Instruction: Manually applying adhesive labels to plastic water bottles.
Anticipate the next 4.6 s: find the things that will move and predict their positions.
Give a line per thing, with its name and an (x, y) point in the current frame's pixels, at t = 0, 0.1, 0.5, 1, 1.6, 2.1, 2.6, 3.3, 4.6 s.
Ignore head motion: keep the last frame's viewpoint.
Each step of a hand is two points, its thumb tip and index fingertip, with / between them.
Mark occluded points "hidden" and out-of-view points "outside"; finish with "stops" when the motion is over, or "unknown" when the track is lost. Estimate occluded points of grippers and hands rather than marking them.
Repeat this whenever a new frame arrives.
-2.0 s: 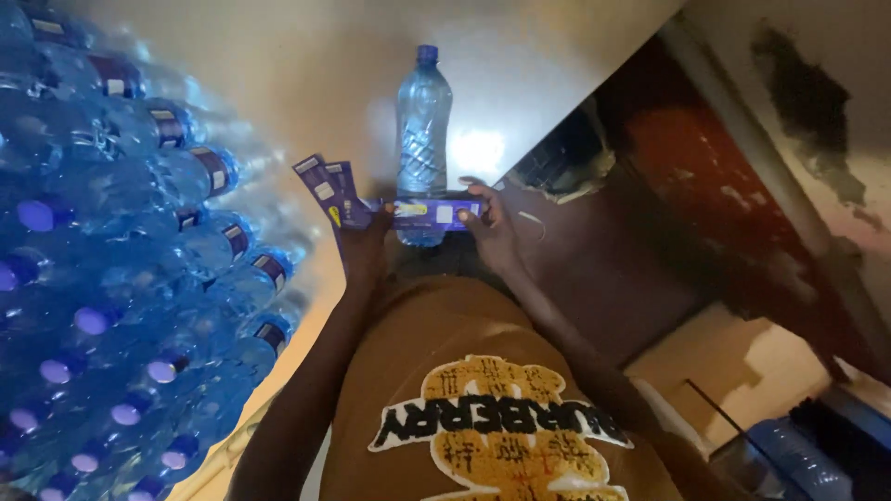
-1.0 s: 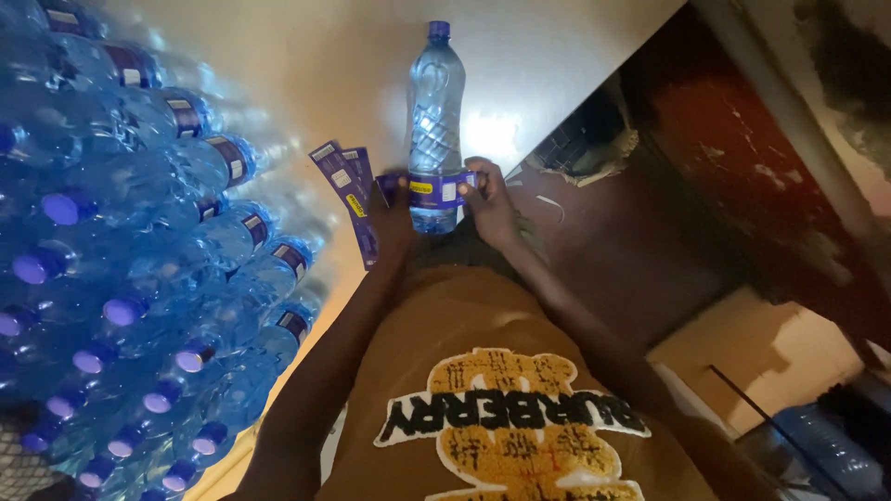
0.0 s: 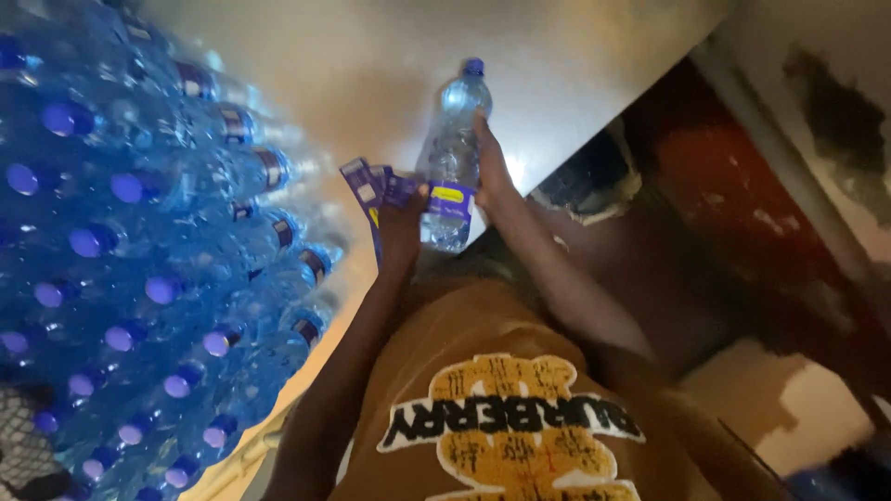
clear water bottle with blue cap: (457, 156) (466, 156) (465, 134) (425, 139) (258, 218) stops
purple adhesive label: hidden hidden hidden hidden hidden (385, 212) (395, 221) (442, 195) (613, 138)
stack of purple labels: (369, 202) (369, 202) (369, 202) (369, 202) (369, 202) (393, 238) (385, 225) stops
left hand: (432, 181)/(435, 188) (431, 186)/(431, 188) (432, 178)/(422, 176) (381, 189)/(394, 191) (372, 237)/(359, 229) (390, 230)/(371, 210) (385, 166)/(394, 162) (423, 200)/(430, 205) (432, 211)/(425, 219)
right hand: (473, 102)/(451, 119) (509, 114)/(438, 137) (509, 80)/(448, 96) (417, 130)/(419, 93) (272, 243)/(248, 183) (373, 171)/(366, 159) (408, 159)/(394, 129) (440, 206)/(449, 180) (707, 133)/(720, 126)

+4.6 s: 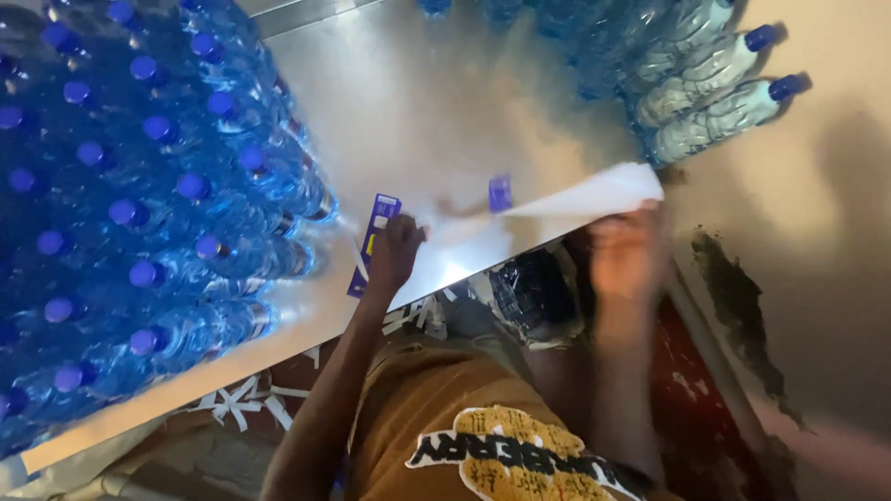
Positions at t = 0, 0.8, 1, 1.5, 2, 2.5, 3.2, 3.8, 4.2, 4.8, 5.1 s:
clear water bottle with blue cap: hidden (657, 36) (631, 75) (476, 209) (480, 201) (483, 198) (460, 200) (464, 195) (470, 187) (350, 214) (329, 216)
purple adhesive label: (578, 198) (828, 219) (700, 215) (469, 199) (467, 238) (468, 236) (448, 241) (450, 229) (462, 241) (339, 249) hidden
white backing paper strip: (361, 262) (354, 258) (354, 258) (354, 258) (354, 258) (354, 258) (354, 258) (354, 258) (354, 258) (347, 282) (350, 280)
left hand: (427, 229)/(419, 237) (658, 70)/(630, 30) (625, 104)/(614, 48) (466, 204)/(465, 216) (458, 230)/(451, 236) (461, 216)/(450, 227) (446, 222)/(433, 239) (463, 206)/(445, 221) (434, 215)/(434, 223) (317, 275)/(325, 268) (368, 280)/(356, 266)
right hand: (638, 206)/(646, 203) (816, 334)/(801, 309) (710, 274)/(721, 282) (508, 205)/(516, 195) (495, 243)/(506, 230) (504, 239)/(513, 231) (483, 216)/(472, 217) (465, 166)/(456, 187) (506, 157)/(451, 161) (331, 239)/(361, 190) (316, 243)/(340, 188)

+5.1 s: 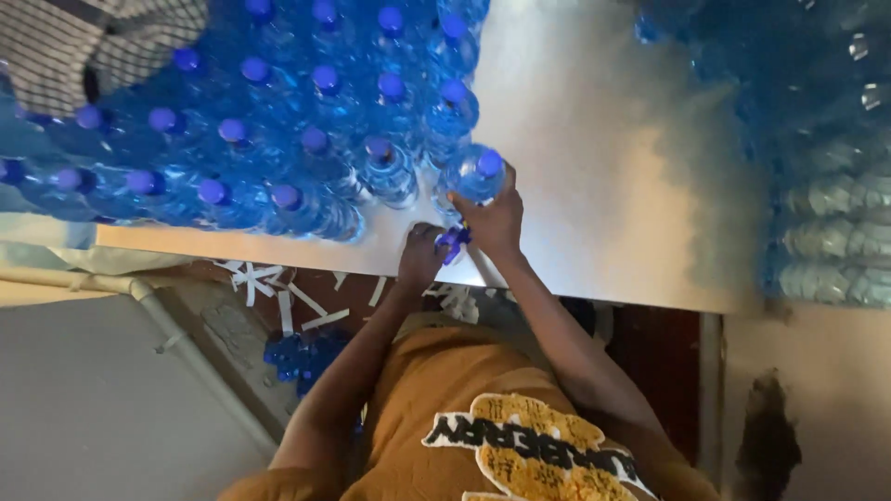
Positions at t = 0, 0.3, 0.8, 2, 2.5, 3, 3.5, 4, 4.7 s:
clear water bottle with blue cap: (471, 178) (442, 178) stops
clear water bottle with blue cap: (838, 283) (838, 283) (838, 283) (838, 283) (838, 283) (838, 283) (838, 283) (838, 283) (882, 299)
purple adhesive label: hidden hidden (466, 226) (557, 242) (581, 236) (561, 203) (579, 291) outside outside
left hand: (448, 248)/(444, 230) (403, 270)/(409, 258) (393, 291)/(398, 284) (571, 222)/(571, 226) (565, 224)/(568, 226) (552, 183)/(558, 161) (598, 271)/(607, 272) (556, 333)/(550, 327) (843, 322)/(855, 284)
right hand: (449, 196)/(494, 160) (420, 192)/(459, 150) (493, 203)/(511, 189) (581, 250)/(577, 249) (581, 241)/(587, 237) (518, 314)/(530, 294) (613, 291)/(610, 288) outside outside

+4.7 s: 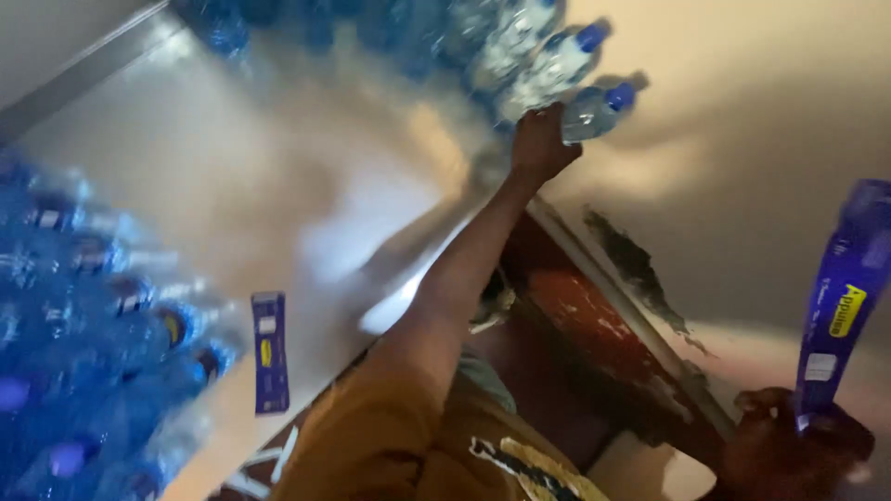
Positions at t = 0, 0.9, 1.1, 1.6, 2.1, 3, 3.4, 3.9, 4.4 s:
clear water bottle with blue cap: (582, 117) (369, 282) (387, 276) (386, 276) (386, 274) (360, 283) (364, 288) (344, 291) (281, 344)
purple adhesive label: (844, 306) (354, 308) (374, 324) (372, 331) (374, 326) (350, 330) (364, 331) (351, 355) (288, 422)
left hand: (575, 155)/(560, 118) (362, 308)/(356, 299) (362, 319)/(348, 313) (363, 329)/(344, 325) (367, 323)/(352, 321) (338, 317)/(352, 322) (333, 317)/(357, 319) (319, 348)/(318, 348) (219, 437)/(251, 409)
right hand: (782, 419)/(802, 425) (397, 313)/(403, 287) (410, 321)/(416, 303) (425, 317)/(422, 324) (426, 312)/(421, 318) (366, 326)/(379, 294) (385, 257)/(339, 278) (379, 246)/(311, 265) (279, 351)/(275, 313)

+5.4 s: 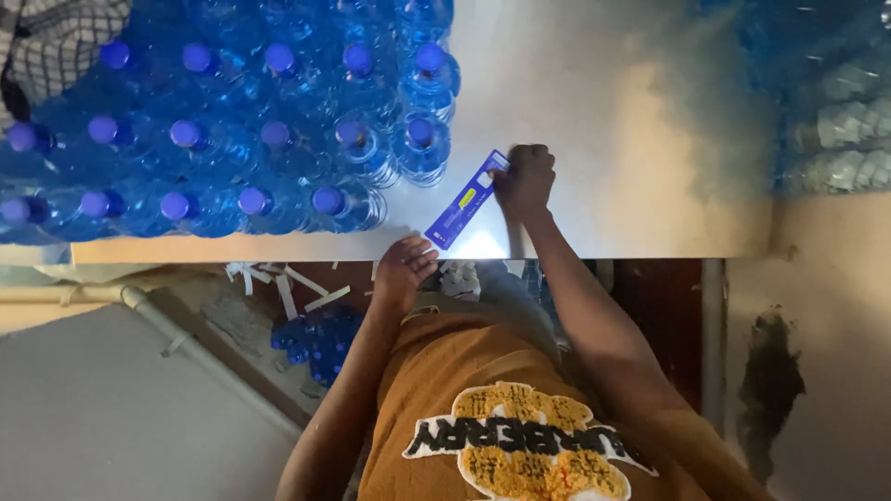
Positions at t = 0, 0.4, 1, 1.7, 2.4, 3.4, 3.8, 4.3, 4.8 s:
clear water bottle with blue cap: hidden hidden hidden hidden hidden (856, 40) (719, 101) (589, 206) (579, 202)
purple adhesive label: (468, 199) (502, 158) (566, 193) (545, 152) (590, 236) outside outside (585, 207) (563, 239)
left hand: (404, 240)/(419, 236) (490, 164)/(494, 160) (572, 175)/(572, 178) (533, 116)/(537, 116) (613, 208)/(605, 202) (853, 75)/(842, 7) (738, 117)/(716, 80) (589, 217)/(579, 208) (570, 213)/(538, 218)
right hand: (488, 170)/(509, 162) (524, 147)/(517, 148) (600, 191)/(589, 194) (523, 274)/(535, 258) (610, 214)/(603, 205) outside outside (611, 221)/(625, 209) (594, 246)/(606, 239)

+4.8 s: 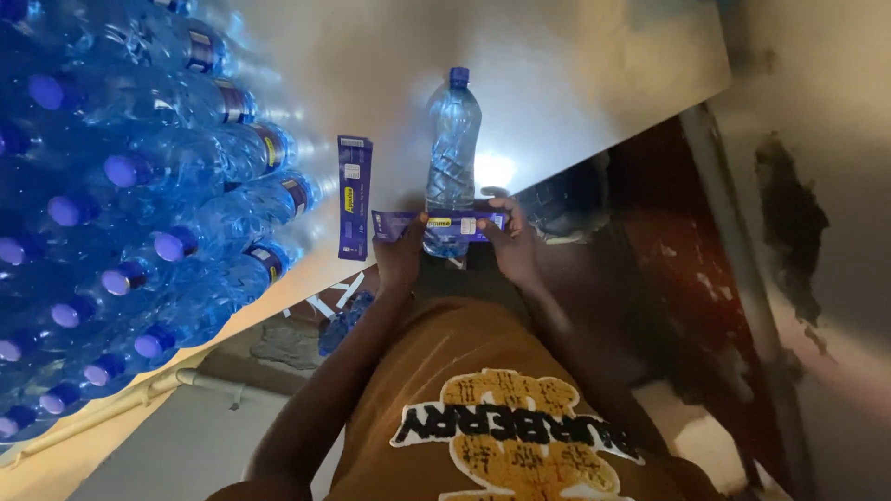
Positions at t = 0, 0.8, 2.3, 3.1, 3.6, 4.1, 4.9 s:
clear water bottle with blue cap: (451, 164) (450, 160) (435, 172) (245, 287) stops
purple adhesive label: hidden hidden hidden hidden (348, 197) (327, 182) (388, 227)
left hand: (431, 197)/(408, 211) (422, 202)/(418, 208) (387, 219)/(397, 221) (282, 272)/(301, 253) (342, 259)/(359, 252) (304, 180)/(323, 167) (373, 204)/(395, 208)
right hand: (475, 218)/(489, 200) (471, 204)/(481, 194) (480, 110)/(388, 124) (252, 308)/(225, 256) (341, 160)/(353, 141) (351, 159)/(344, 164) (427, 183)/(421, 187)

